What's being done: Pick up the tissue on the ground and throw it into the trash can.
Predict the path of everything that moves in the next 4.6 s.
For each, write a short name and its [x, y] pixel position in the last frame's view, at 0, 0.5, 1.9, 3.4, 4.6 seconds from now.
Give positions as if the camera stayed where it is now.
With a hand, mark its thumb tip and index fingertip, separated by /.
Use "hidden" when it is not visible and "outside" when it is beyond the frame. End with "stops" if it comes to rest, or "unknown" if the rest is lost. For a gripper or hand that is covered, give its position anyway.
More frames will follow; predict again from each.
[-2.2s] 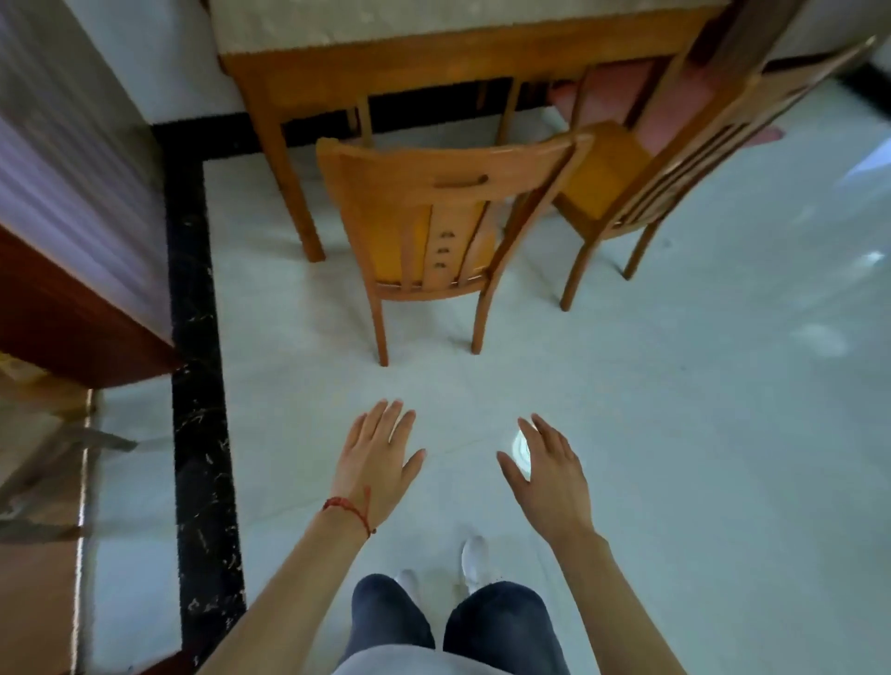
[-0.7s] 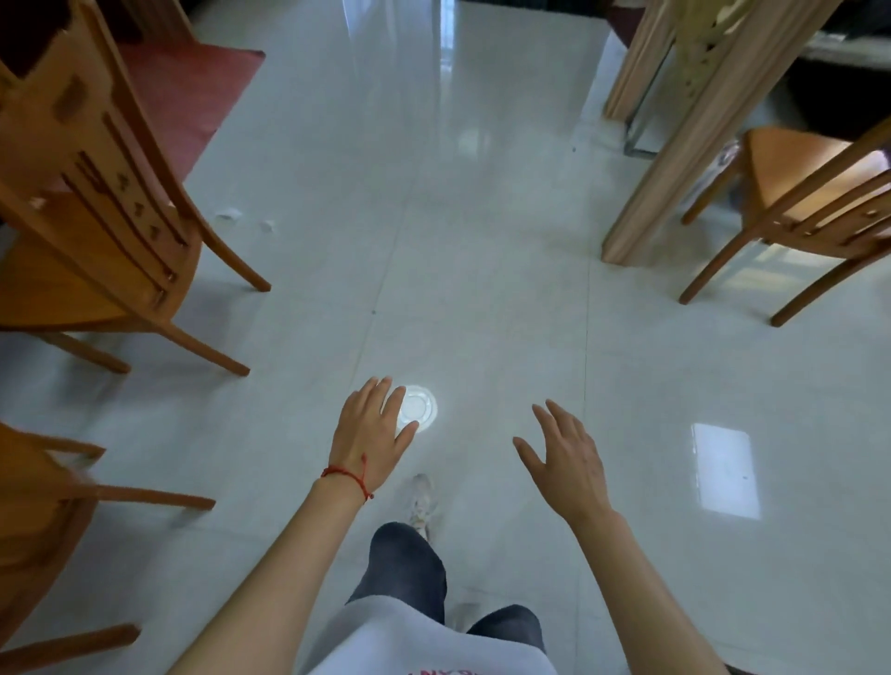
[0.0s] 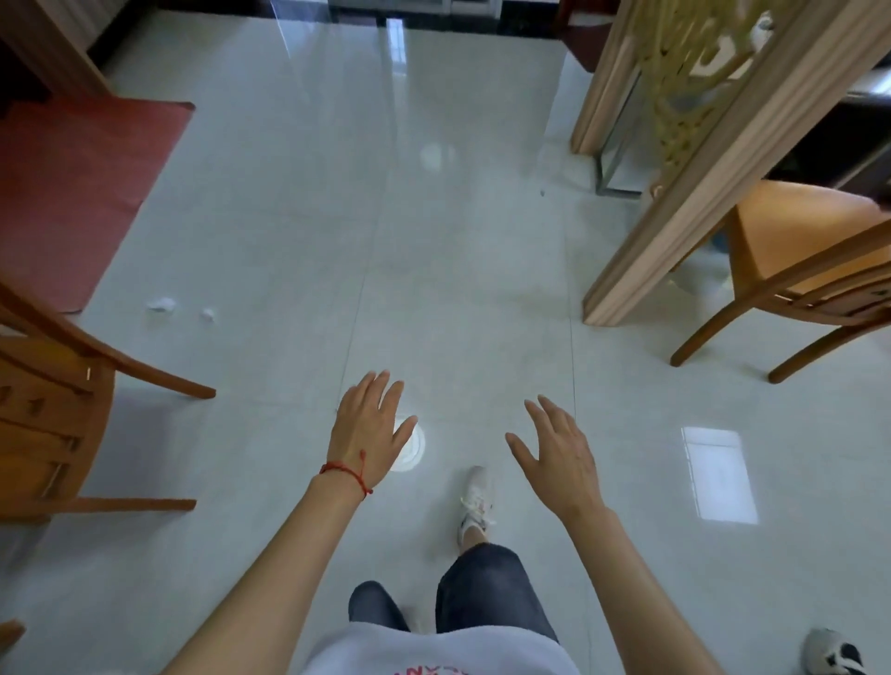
left hand: [409, 416]/[392, 398] [450, 257]/[434, 243] [394, 11]/[383, 54] [119, 1]/[132, 47] outside/[26, 110]
right hand: [510, 430]/[527, 397] [535, 253]/[547, 236] outside/[438, 7] outside outside

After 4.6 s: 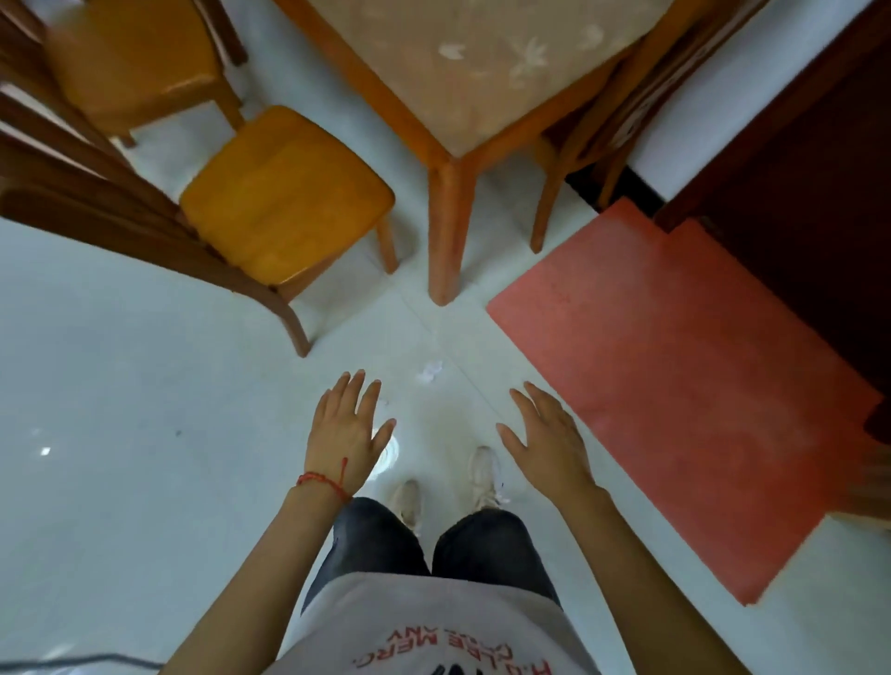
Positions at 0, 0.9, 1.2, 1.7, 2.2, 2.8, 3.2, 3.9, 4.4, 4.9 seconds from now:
small crumpled white tissue: [379, 399] [379, 399] [379, 399] [379, 399] [383, 396] [393, 399] [389, 399] [378, 401] [342, 417] [271, 455]
larger crumpled white tissue: [430, 372] [430, 372] [430, 372] [430, 372] [430, 372] [427, 372] [420, 375] [421, 368] [397, 367] [336, 378]
left hand: [394, 404]/[369, 401] [381, 410]/[360, 408] [380, 398]/[363, 395] [384, 394]/[368, 390] [388, 398]/[383, 394] [394, 395]/[398, 397] [390, 394]/[393, 395] [377, 396]/[375, 396] [340, 408]/[335, 408] [270, 444]/[260, 442]
right hand: [500, 420]/[513, 385] [457, 375]/[459, 353] [443, 365]/[444, 346] [430, 366]/[429, 351] [428, 371]/[426, 357] [420, 377]/[427, 360] [418, 375]/[418, 366] [412, 369]/[411, 369] [384, 369]/[384, 371] [320, 384]/[323, 388]

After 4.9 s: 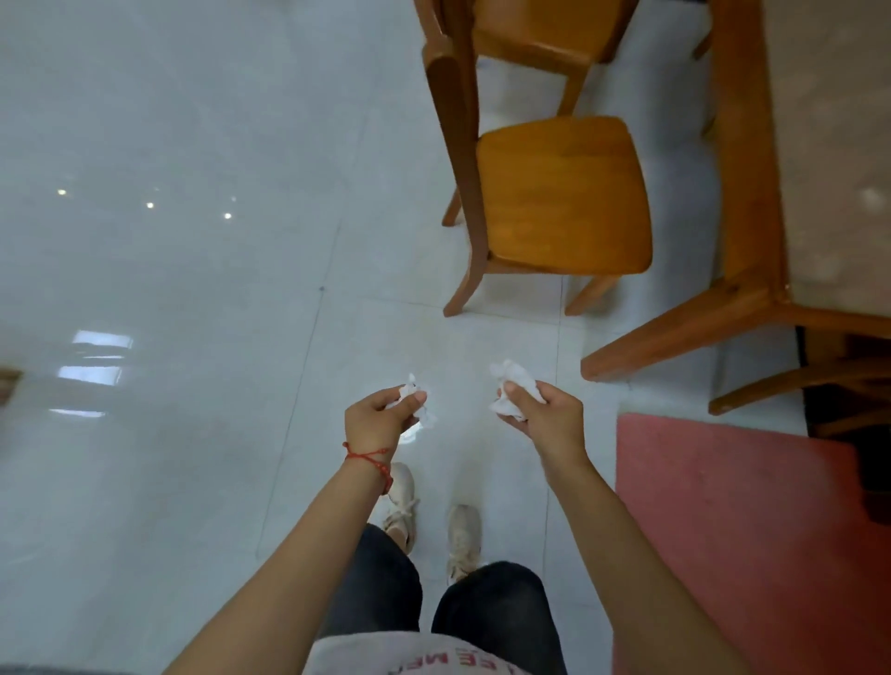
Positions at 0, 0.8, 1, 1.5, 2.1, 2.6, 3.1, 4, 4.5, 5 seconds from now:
small crumpled white tissue: [414, 398] [67, 556] outside outside outside outside outside outside outside outside
larger crumpled white tissue: [512, 388] [302, 414] [203, 430] [103, 377] [62, 178] [75, 64] outside outside outside outside
left hand: [423, 391]/[416, 381] [178, 492]/[170, 489] [75, 525]/[78, 524] outside outside outside outside outside outside outside
right hand: [503, 384]/[503, 390] [275, 427]/[317, 432] [180, 449]/[198, 455] [64, 388]/[105, 392] [34, 173]/[39, 183] [50, 51]/[47, 56] outside outside outside outside

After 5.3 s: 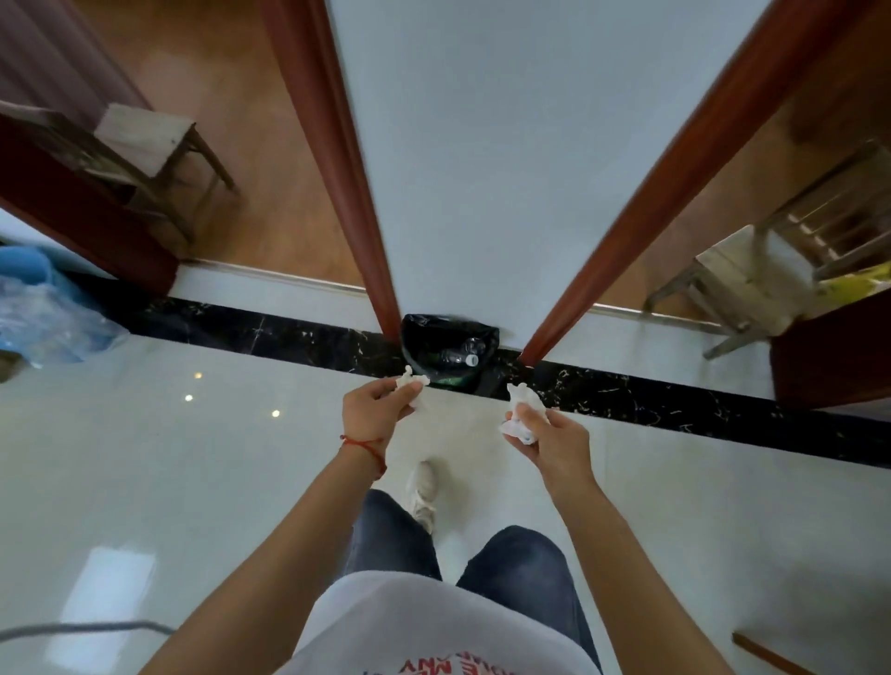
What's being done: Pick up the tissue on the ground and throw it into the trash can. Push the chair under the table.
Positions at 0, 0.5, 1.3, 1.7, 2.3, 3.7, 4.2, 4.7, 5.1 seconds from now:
small crumpled white tissue: [414, 383] [416, 366] [435, 350] [427, 340] stops
larger crumpled white tissue: [522, 413] [510, 350] [519, 346] [507, 340] [466, 308] hidden hidden hidden hidden
left hand: [417, 380]/[410, 377] [427, 326]/[419, 329] [437, 305]/[436, 313] [446, 322]/[436, 314] [417, 331]/[407, 329] [495, 302]/[479, 294] [571, 343]/[549, 337] [674, 557]/[674, 513] outside
right hand: [515, 407]/[512, 414] [504, 346]/[501, 349] [515, 341]/[513, 343] [502, 336]/[499, 340] [461, 306]/[465, 319] [574, 339]/[595, 328] [614, 436]/[652, 437] outside outside

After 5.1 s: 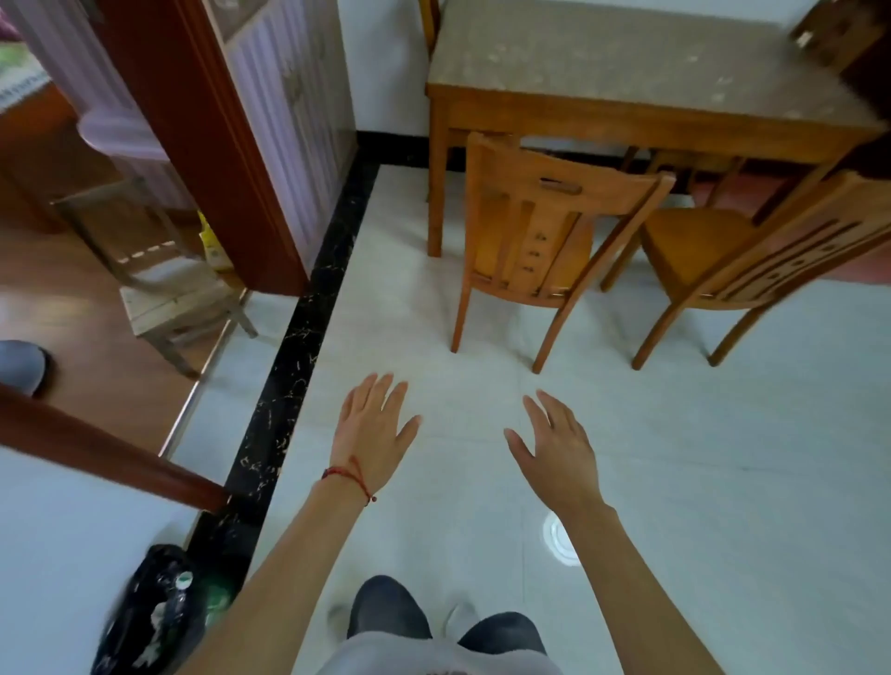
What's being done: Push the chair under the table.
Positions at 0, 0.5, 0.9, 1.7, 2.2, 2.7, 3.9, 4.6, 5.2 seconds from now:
wooden slat-back dining chair: [536, 244] [536, 244] [536, 244] [541, 225] [535, 230] [534, 228] [556, 200] [550, 171] [549, 157]
left hand: [418, 410]/[400, 381] [506, 348]/[482, 335] [521, 241]/[509, 216] [535, 146]/[534, 150] [529, 149]/[528, 153] [532, 151]/[531, 152] [573, 121]/[568, 137] [562, 86]/[560, 91] [560, 66]/[560, 64]
right hand: [509, 425]/[527, 391] [591, 366]/[610, 342] [588, 261]/[606, 246] [617, 172]/[609, 180] [602, 161]/[595, 169] [606, 161]/[594, 178] [638, 121]/[632, 142] [619, 91]/[614, 102] [612, 68]/[608, 87]

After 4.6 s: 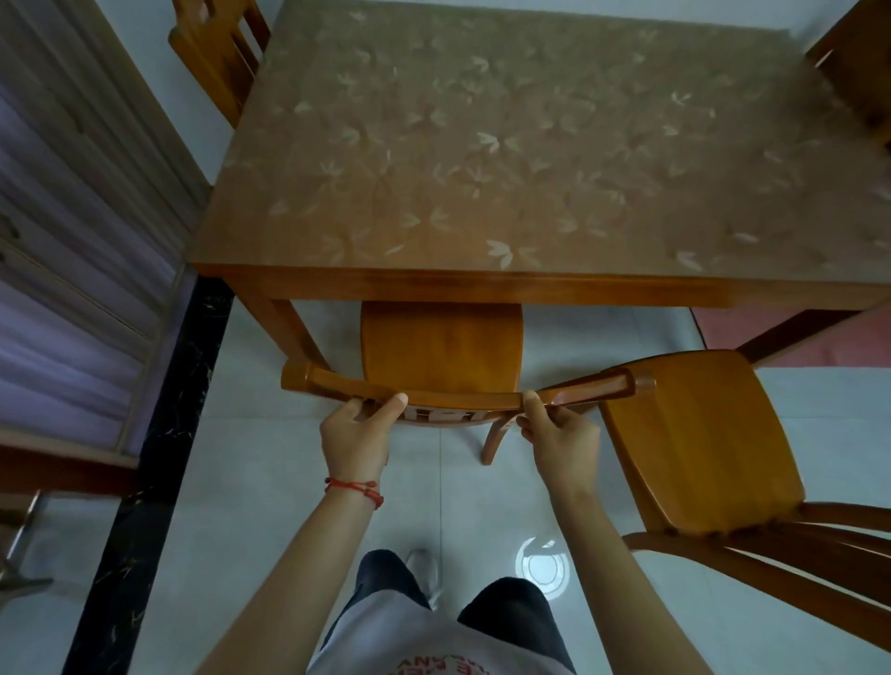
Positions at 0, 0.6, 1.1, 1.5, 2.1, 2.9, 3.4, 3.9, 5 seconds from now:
wooden slat-back dining chair: [443, 379] [446, 327] [454, 317] [455, 320] [454, 321] [447, 324] [447, 324] [447, 324] hidden
left hand: [400, 388]/[398, 399] [408, 294]/[406, 298] [423, 278]/[421, 276] [422, 276]/[418, 272] [415, 273]/[412, 276] [490, 381]/[482, 334] [600, 483]/[613, 435] outside outside
right hand: [529, 391]/[518, 421] [519, 291]/[515, 323] [528, 273]/[523, 294] [526, 270]/[519, 289] [522, 271]/[512, 299] [584, 419]/[614, 400] [738, 594]/[788, 587] outside outside

